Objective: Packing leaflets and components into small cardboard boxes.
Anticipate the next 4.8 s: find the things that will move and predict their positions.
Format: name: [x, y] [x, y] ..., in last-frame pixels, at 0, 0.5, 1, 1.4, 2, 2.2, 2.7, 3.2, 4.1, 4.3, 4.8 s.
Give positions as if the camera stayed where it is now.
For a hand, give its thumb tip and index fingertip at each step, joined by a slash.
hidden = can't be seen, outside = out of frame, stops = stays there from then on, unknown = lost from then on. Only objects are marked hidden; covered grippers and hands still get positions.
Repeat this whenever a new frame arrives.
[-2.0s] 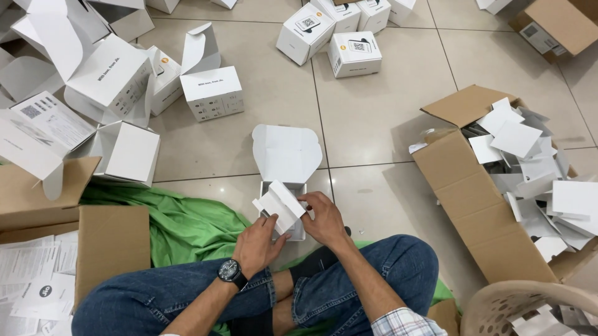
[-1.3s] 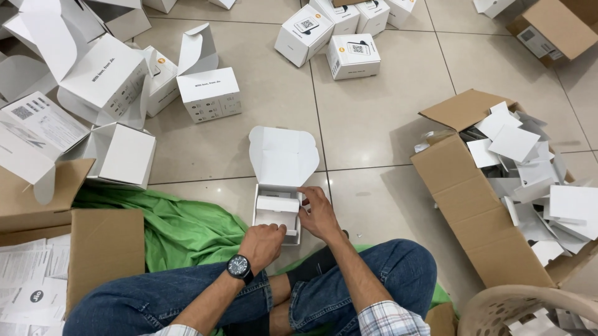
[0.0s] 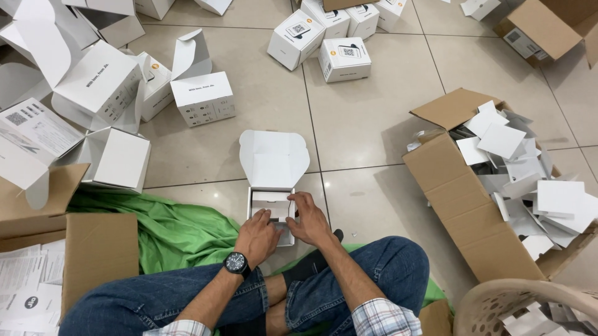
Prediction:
white notched cardboard cover insert: [561, 198] [561, 198] [578, 191] outside [380, 176] [296, 193] [264, 212] [265, 201] [271, 205] stops
left hand: [280, 232]/[268, 231] [308, 236]/[303, 225] [370, 235]/[367, 225] [370, 233]/[365, 224] [322, 244]/[308, 202] [293, 252]/[268, 204] [266, 232]/[235, 195] [256, 199]/[251, 193] [260, 225]/[245, 182] [244, 221]/[246, 181] [247, 224]/[249, 183]
right hand: [289, 221]/[290, 198] [346, 208]/[351, 192] [533, 203]/[551, 202] [569, 194]/[587, 192] [420, 187]/[424, 162] [337, 200]/[335, 178] [299, 218]/[292, 209] [281, 223]/[287, 181] [287, 232]/[287, 199] stops

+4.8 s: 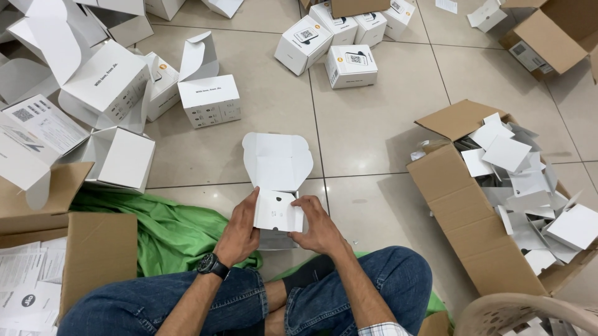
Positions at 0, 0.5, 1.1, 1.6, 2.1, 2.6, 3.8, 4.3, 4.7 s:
left hand: [252, 229]/[256, 188] [253, 231]/[254, 191] [253, 229]/[255, 192] [266, 224]/[249, 189] [261, 229]/[254, 192] [263, 228]/[252, 190] [268, 230]/[259, 202] [264, 227]/[252, 190] [264, 226]/[254, 191]
right hand: [292, 237]/[295, 203] [293, 237]/[294, 205] [291, 239]/[295, 211] [288, 241]/[293, 208] [289, 238]/[292, 212] [287, 239]/[289, 208] [283, 232]/[293, 206] [304, 204]/[309, 192] [305, 202]/[308, 196]

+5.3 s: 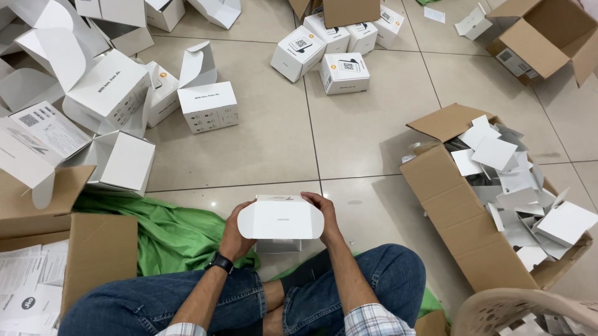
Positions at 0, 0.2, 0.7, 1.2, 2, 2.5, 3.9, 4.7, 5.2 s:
white product box: [280, 222] [281, 221] [282, 213] [284, 211] [278, 210] [284, 215] [279, 197] stops
left hand: [264, 231]/[254, 201] [260, 230]/[255, 193] [265, 225]/[255, 187] [266, 228]/[257, 187] [264, 217]/[259, 185] [244, 235]/[266, 193] [264, 216]/[250, 183] [259, 208]/[250, 189] [252, 206]/[248, 186]
right hand: [304, 199]/[300, 196] [305, 204]/[301, 194] [305, 197]/[299, 181] [323, 185]/[300, 184] [308, 192]/[296, 184] [298, 206]/[298, 185] [285, 212]/[303, 182] [288, 205]/[300, 186] [280, 214]/[306, 177]

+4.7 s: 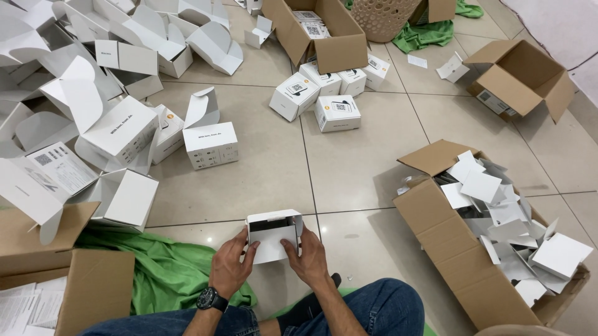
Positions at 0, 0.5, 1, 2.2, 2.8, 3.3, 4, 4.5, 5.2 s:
white product box: [274, 236] [273, 236] [271, 237] [272, 233] [271, 232] [271, 232] [271, 233] [272, 221] [275, 229]
left hand: [255, 245]/[246, 225] [248, 242]/[245, 222] [245, 243]/[242, 223] [249, 242]/[246, 222] [245, 246]/[246, 225] [246, 248]/[248, 231] [247, 249]/[247, 234] [250, 263]/[249, 223] [253, 249]/[250, 241]
right hand: [284, 241]/[296, 221] [276, 250]/[301, 213] [276, 271]/[288, 231] [278, 257]/[287, 233] [278, 257]/[295, 250] [280, 254]/[294, 251] [280, 255]/[299, 254] [280, 255]/[293, 243] [284, 244]/[300, 232]

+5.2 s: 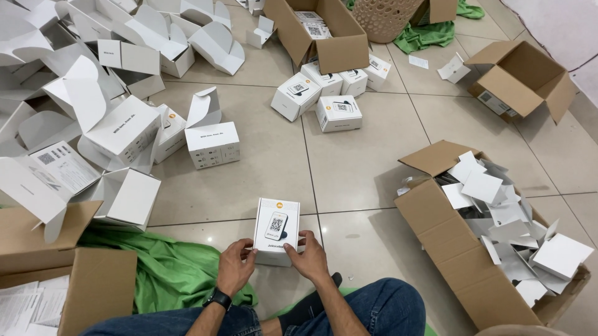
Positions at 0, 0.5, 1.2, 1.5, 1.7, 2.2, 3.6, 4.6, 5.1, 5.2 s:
white product box: [277, 231] [279, 231] [293, 128] stops
empty white product box: [212, 141] [212, 141] [212, 141] [217, 135] [219, 133] [215, 146] [272, 251] [272, 241] stops
left hand: [255, 250]/[252, 242] [262, 245]/[255, 240] [254, 170]/[241, 148] [234, 159]/[219, 127] [243, 159]/[223, 129] [235, 156]/[212, 148] [252, 270]/[247, 226] [245, 257]/[235, 231] outside outside
right hand: [285, 245]/[301, 233] [290, 239]/[301, 241] [269, 243]/[286, 219] [267, 258]/[282, 230] [268, 253]/[282, 227] [268, 251]/[281, 226] [299, 230]/[295, 229] [285, 254]/[293, 229] [200, 294]/[197, 276] [177, 300]/[173, 282]

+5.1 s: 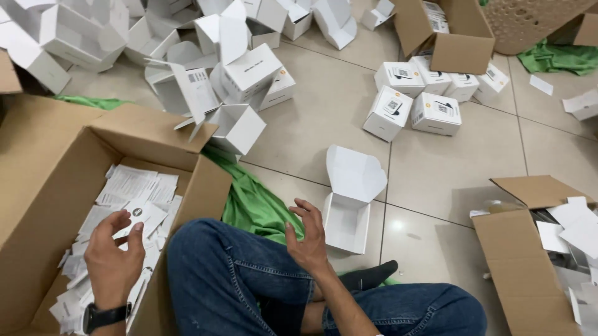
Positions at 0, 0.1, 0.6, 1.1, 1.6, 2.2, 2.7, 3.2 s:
bunch of printed leaflets: [140, 217] [140, 217] [143, 218] [137, 214] [226, 212] [244, 215] [268, 211] [253, 210]
left hand: [140, 226]/[125, 212] [130, 235]/[110, 224] [162, 229]/[137, 216] [118, 223]/[115, 221] [217, 237]/[217, 231] [221, 234]/[218, 227] [238, 242]/[251, 217] [78, 265]/[77, 248]
right hand: [289, 225]/[292, 209] [274, 222]/[276, 206] [254, 220]/[254, 204] [243, 216]/[241, 202] [241, 203]/[231, 195] [264, 207]/[258, 201] [270, 211]/[268, 202] [253, 209]/[255, 198]

